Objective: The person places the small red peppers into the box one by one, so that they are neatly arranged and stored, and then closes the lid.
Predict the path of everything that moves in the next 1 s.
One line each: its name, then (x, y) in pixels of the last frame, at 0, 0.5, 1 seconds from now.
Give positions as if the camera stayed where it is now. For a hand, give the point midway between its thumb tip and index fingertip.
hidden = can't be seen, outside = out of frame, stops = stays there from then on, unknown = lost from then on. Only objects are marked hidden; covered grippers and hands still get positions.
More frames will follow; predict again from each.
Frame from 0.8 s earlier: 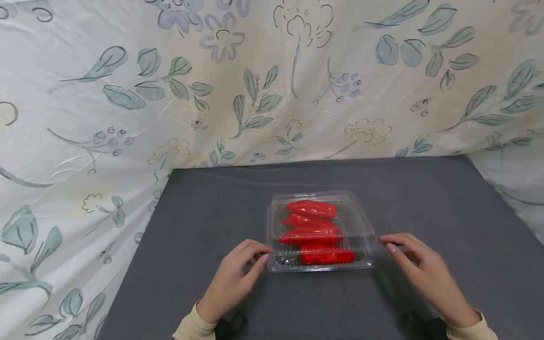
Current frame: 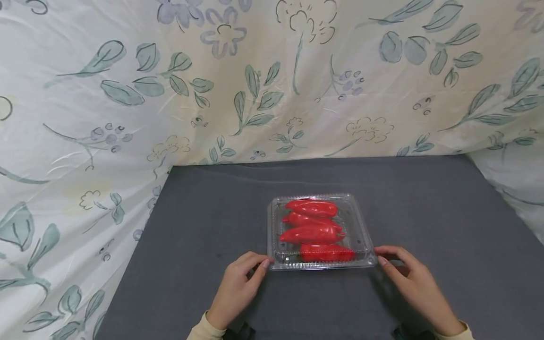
right hand: (378, 254) (375, 255) (368, 263)

